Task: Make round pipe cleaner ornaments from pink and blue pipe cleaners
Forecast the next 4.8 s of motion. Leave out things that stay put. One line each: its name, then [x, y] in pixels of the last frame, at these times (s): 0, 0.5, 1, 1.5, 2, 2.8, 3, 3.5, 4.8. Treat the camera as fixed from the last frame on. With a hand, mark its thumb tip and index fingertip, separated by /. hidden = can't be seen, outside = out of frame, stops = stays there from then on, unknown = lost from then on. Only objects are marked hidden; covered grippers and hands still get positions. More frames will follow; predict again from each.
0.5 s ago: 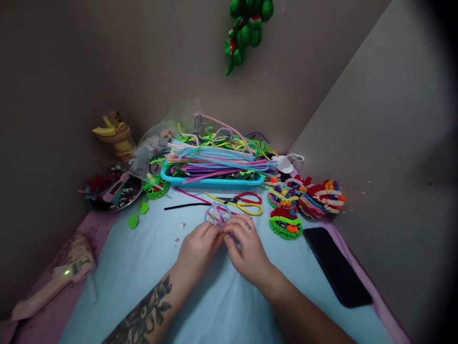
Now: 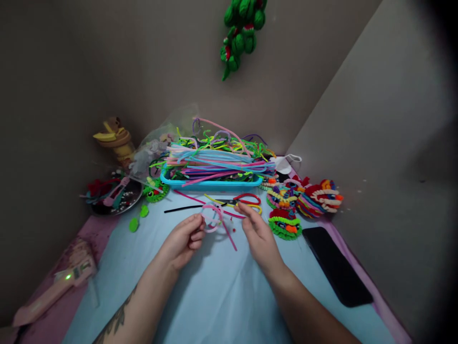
pink and blue pipe cleaner ornament frame: [217, 220] [220, 227] [220, 230] [219, 236] [224, 231] [224, 228] [223, 225] [222, 225] [218, 218]
left hand: [205, 217]/[202, 224] [210, 225]/[209, 230] [209, 219]/[214, 223] [215, 227]/[212, 235] [222, 231]/[224, 231] [218, 225]/[220, 229] [220, 226]/[219, 229] [220, 226]/[221, 229] [220, 237]/[222, 236]
right hand: [242, 220]/[238, 205] [235, 222]/[227, 216] [233, 230]/[223, 229] [232, 225]/[226, 218] [231, 234]/[229, 237] [229, 237]/[224, 237] [228, 236]/[222, 237] [227, 235]/[220, 234] [230, 234]/[223, 233]

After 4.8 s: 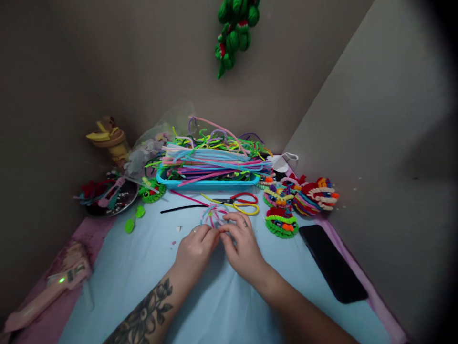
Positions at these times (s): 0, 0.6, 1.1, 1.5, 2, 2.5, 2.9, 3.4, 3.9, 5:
pink and blue pipe cleaner ornament frame: [214, 218] [208, 214] [214, 218] [221, 222] [223, 227] [222, 230] [221, 231] [221, 230] [221, 231] [216, 226]
left hand: [217, 237]/[219, 235] [213, 227]/[212, 226] [202, 218]/[201, 223] [209, 221]/[207, 228] [221, 236]/[221, 232] [221, 235]/[220, 240] [221, 236]/[221, 243] [222, 235]/[221, 239] [222, 233]/[220, 237] [205, 226]/[204, 224]
right hand: [226, 234]/[219, 232] [227, 235]/[219, 222] [234, 218]/[229, 210] [235, 222]/[236, 216] [228, 232]/[223, 232] [227, 232]/[225, 235] [228, 231]/[224, 234] [227, 232]/[222, 234] [227, 233]/[221, 234] [236, 217]/[234, 210]

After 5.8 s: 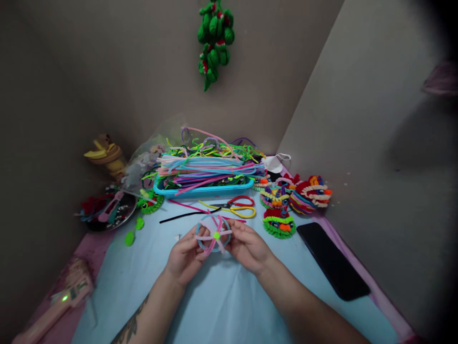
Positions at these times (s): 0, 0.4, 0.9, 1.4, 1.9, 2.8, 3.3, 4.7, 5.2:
pink and blue pipe cleaner ornament frame: [214, 235] [212, 239] [216, 235] [222, 236] [221, 238] [219, 245] [219, 249] [216, 229] [218, 231]
left hand: [202, 239]/[201, 236] [200, 240]/[198, 241] [204, 238]/[205, 241] [220, 244]/[218, 253] [221, 245]/[223, 248] [221, 236]/[218, 243] [218, 238]/[217, 244] [204, 230]/[204, 227] [206, 233]/[206, 230]
right hand: [231, 229]/[225, 225] [227, 235]/[224, 235] [233, 221]/[226, 222] [229, 234]/[224, 233] [230, 232]/[225, 232] [226, 237]/[219, 238] [225, 240]/[220, 242] [229, 226]/[227, 225] [229, 230]/[225, 225]

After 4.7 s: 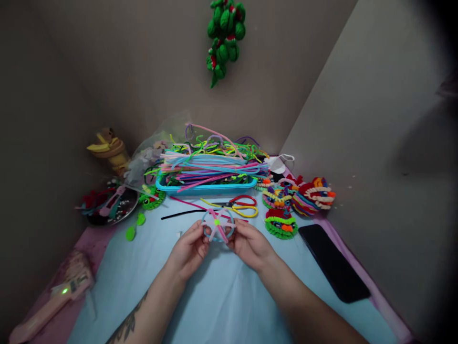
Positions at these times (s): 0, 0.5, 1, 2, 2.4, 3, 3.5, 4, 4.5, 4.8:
left hand: [206, 227]/[206, 225] [208, 231]/[208, 227] [210, 238]/[212, 237] [204, 226]/[200, 230] [208, 228]/[205, 232] [207, 228]/[206, 227] [209, 229]/[207, 230] [209, 230]/[209, 231] [209, 230]/[207, 231] [206, 226]/[204, 229]
right hand: [232, 224]/[230, 224] [231, 228]/[228, 223] [233, 226]/[234, 224] [229, 227]/[224, 223] [232, 219]/[227, 224] [230, 227]/[229, 223] [233, 220]/[230, 219] [232, 223]/[231, 224] [237, 216]/[232, 217] [234, 226]/[236, 219]

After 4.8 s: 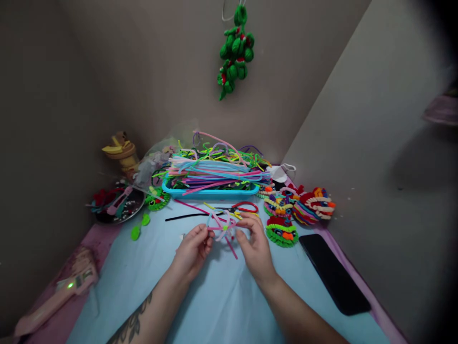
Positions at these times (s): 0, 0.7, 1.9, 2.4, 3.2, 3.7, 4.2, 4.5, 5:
left hand: [210, 229]/[208, 231] [215, 230]/[215, 233] [221, 241]/[224, 243] [218, 238]/[221, 242] [219, 240]/[223, 240] [220, 242]/[225, 242] [220, 241]/[224, 245] [222, 240]/[225, 244] [214, 229]/[215, 234]
right hand: [238, 230]/[240, 223] [231, 231]/[231, 238] [228, 239]/[225, 243] [229, 236]/[227, 242] [227, 238]/[226, 241] [228, 241]/[224, 243] [228, 240]/[224, 241] [229, 238]/[224, 239] [230, 232]/[229, 239]

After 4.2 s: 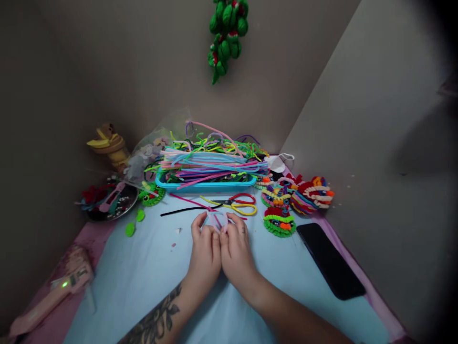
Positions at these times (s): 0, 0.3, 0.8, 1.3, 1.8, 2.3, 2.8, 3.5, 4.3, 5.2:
left hand: [215, 236]/[219, 239] [217, 234]/[221, 237] [209, 223]/[210, 228] [204, 225]/[208, 221] [207, 226]/[211, 224] [205, 222]/[208, 227] [216, 235]/[215, 232] [217, 236]/[218, 239] [216, 237]/[218, 240] [215, 233]/[214, 226]
right hand: [223, 233]/[220, 235] [224, 232]/[220, 232] [225, 225]/[225, 233] [239, 215]/[233, 214] [230, 222]/[223, 220] [224, 226]/[224, 231] [225, 234]/[220, 235] [224, 236]/[219, 239] [225, 238]/[219, 240] [227, 230]/[225, 237]

